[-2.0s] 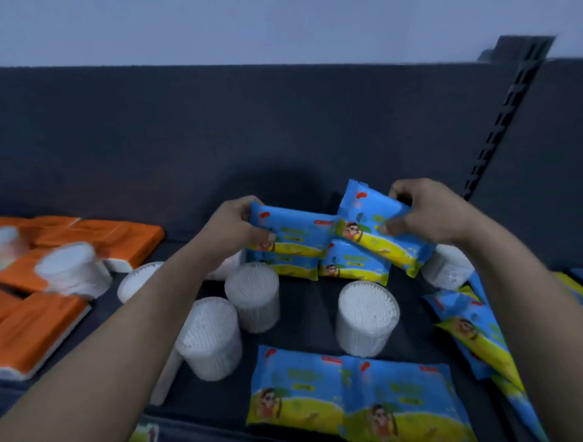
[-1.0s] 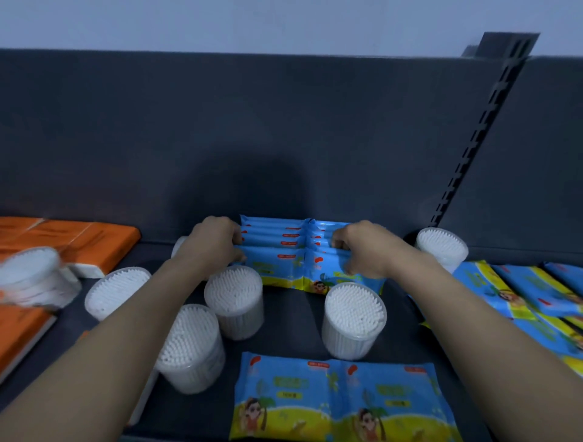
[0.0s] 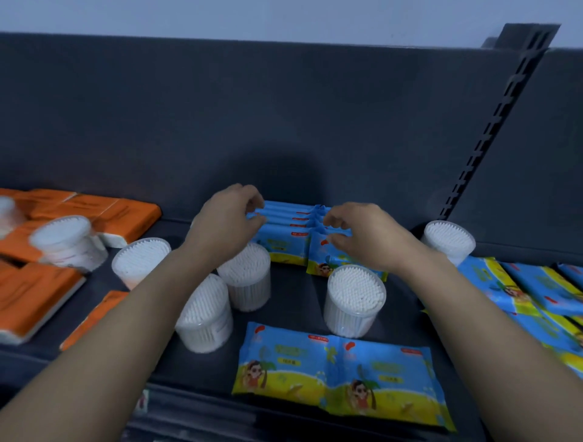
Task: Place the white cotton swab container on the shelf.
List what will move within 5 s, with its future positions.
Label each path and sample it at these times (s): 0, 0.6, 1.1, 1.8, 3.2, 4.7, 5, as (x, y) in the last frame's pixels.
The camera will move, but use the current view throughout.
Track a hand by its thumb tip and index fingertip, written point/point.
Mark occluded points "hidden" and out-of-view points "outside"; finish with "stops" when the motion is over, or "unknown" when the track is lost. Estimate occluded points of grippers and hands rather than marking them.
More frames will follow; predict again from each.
white cotton swab container: (205, 314) (205, 314) (205, 314) (177, 298) outside outside outside
white cotton swab container: (247, 276) (247, 276) (247, 276) (244, 273) outside outside outside
left hand: (264, 215)/(261, 203) (289, 360)/(302, 325) (217, 304)/(211, 261) (172, 288)/(165, 255) outside outside outside
right hand: (329, 232)/(322, 219) (364, 296)/(373, 266) (267, 307)/(278, 261) (221, 281)/(232, 242) outside outside outside

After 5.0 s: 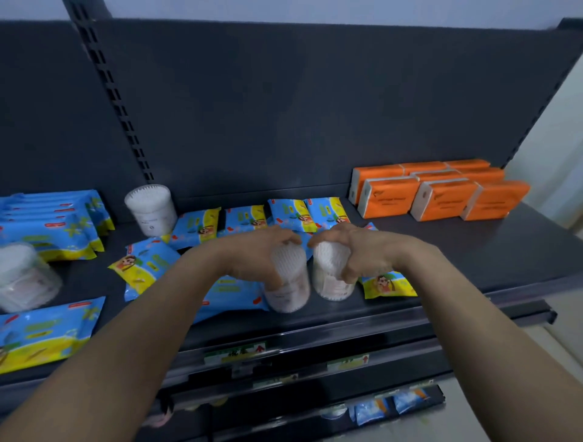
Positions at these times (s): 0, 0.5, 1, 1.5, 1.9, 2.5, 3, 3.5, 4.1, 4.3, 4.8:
white cotton swab container: (288, 278) (276, 270) stops
blue wet wipe pack: (232, 293) (232, 293) (211, 280) (216, 212) (171, 200) outside outside outside outside outside outside
blue wet wipe pack: (389, 283) (389, 283) (397, 270) (398, 221) (291, 185) outside outside outside outside outside (20, 242)
left hand: (278, 282)/(303, 239) (234, 259)/(244, 226) (223, 281)/(220, 257) (226, 208)/(212, 197) (156, 210)/(140, 200) outside outside outside outside outside outside
right hand: (344, 277)/(304, 242) (346, 224)/(334, 211) (376, 274)/(356, 242) (375, 197)/(376, 191) (286, 135)/(293, 126) outside outside outside (22, 232)/(4, 226) (11, 223)/(12, 219) (50, 288)/(64, 276)

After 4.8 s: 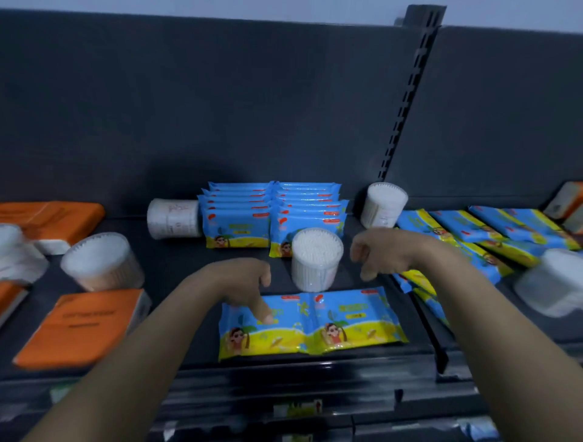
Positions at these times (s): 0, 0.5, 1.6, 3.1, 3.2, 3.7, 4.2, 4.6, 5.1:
blue wet wipe pack: (264, 326) (262, 325) (239, 233) (239, 238) stops
blue wet wipe pack: (355, 319) (356, 321) (301, 228) (303, 238) stops
blue wet wipe pack: (421, 281) (421, 281) (421, 281) (421, 281) (430, 276) (407, 252) (377, 239) (271, 228) (193, 240)
blue wet wipe pack: (454, 310) (454, 310) (454, 310) (454, 310) (454, 310) (459, 306) (474, 313) (378, 235) (281, 190)
left hand: (273, 323)/(269, 289) (264, 326)/(262, 295) (215, 226)/(223, 215) (417, 265)/(427, 242) (413, 271)/(428, 245) (405, 255)/(400, 239) (379, 243)/(366, 233) (269, 232)/(259, 218) (190, 242)/(177, 230)
right hand: (365, 274)/(360, 264) (369, 323)/(360, 300) (326, 226)/(320, 216) (474, 279)/(470, 256) (467, 291)/(475, 279) (457, 308)/(453, 266) (472, 312)/(475, 289) (387, 233)/(398, 231) (287, 177)/(292, 167)

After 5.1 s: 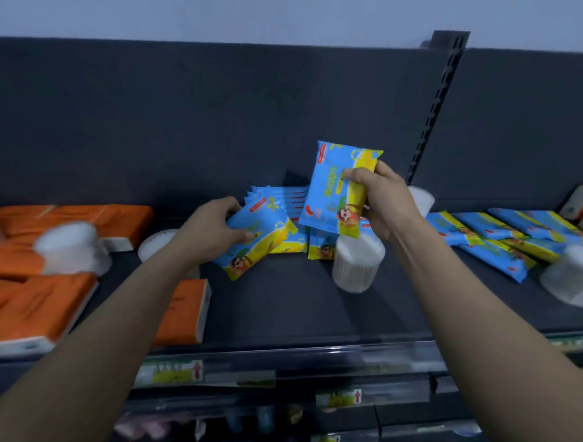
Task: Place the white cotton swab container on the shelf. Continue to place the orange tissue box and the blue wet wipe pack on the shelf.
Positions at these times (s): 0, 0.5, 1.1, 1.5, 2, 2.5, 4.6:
blue wet wipe pack: (255, 235) (278, 244) (259, 243) (257, 254) hidden hidden hidden
blue wet wipe pack: (339, 189) (341, 187) (294, 222) (278, 234) (281, 247) stops
orange tissue pack: (18, 259) (18, 259) (18, 259) (18, 259) hidden hidden (40, 258)
orange tissue pack: (123, 225) (123, 225) (123, 225) (123, 225) (123, 225) (123, 225) (138, 204)
left hand: (252, 236)/(242, 226) (281, 236)/(276, 222) (246, 235)/(249, 223) (231, 225)/(251, 220) (263, 240)/(256, 216) (271, 224)/(258, 200) (22, 260)/(14, 226)
right hand: (342, 178)/(346, 170) (346, 186)/(365, 174) (307, 220)/(295, 196) (303, 235)/(307, 221) (307, 231)/(309, 220) (353, 215)/(353, 207) (110, 210)/(128, 198)

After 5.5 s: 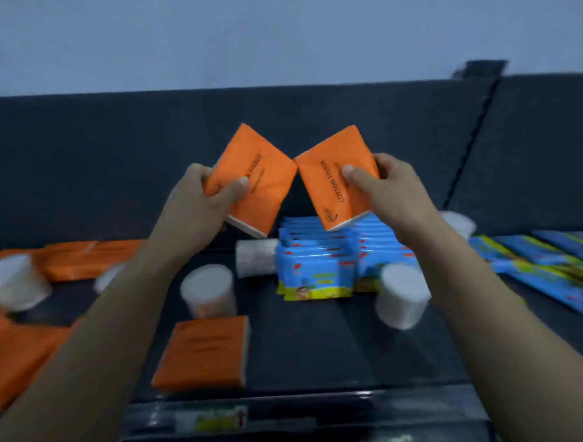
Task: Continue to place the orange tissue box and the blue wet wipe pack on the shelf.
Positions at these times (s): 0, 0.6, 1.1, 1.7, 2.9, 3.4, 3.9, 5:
orange tissue pack: (251, 180) outside outside outside outside outside stops
orange tissue pack: (339, 178) outside outside outside outside outside stops
left hand: (247, 172)/(227, 181) outside outside outside outside outside outside outside/(66, 415)
right hand: (342, 167)/(346, 165) outside outside outside outside outside outside (200, 332)/(183, 299)

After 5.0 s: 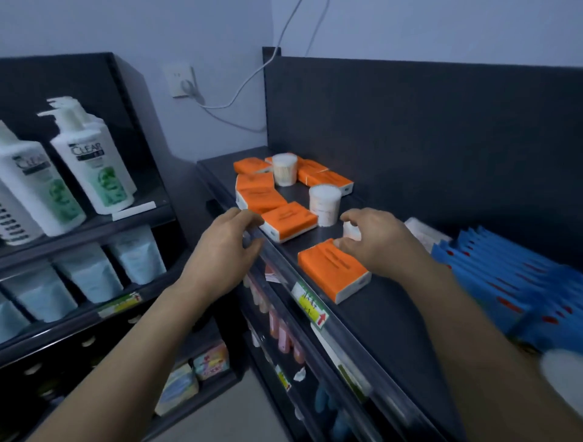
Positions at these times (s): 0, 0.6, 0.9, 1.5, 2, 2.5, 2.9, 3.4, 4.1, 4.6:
orange tissue pack: (289, 221) (289, 221) (295, 229) (299, 235) (293, 218) (473, 287) hidden hidden hidden hidden
orange tissue pack: (333, 270) (333, 270) (333, 269) (323, 259) (338, 252) outside hidden hidden hidden hidden
left hand: (262, 236)/(263, 219) (287, 223)/(291, 208) (297, 226)/(305, 208) (302, 237)/(315, 210) (296, 227)/(303, 203) (497, 250)/(471, 225) unknown
right hand: (333, 237)/(340, 216) (321, 250)/(339, 244) (317, 279)/(354, 262) (320, 264)/(340, 249) (337, 252)/(354, 238) outside unknown

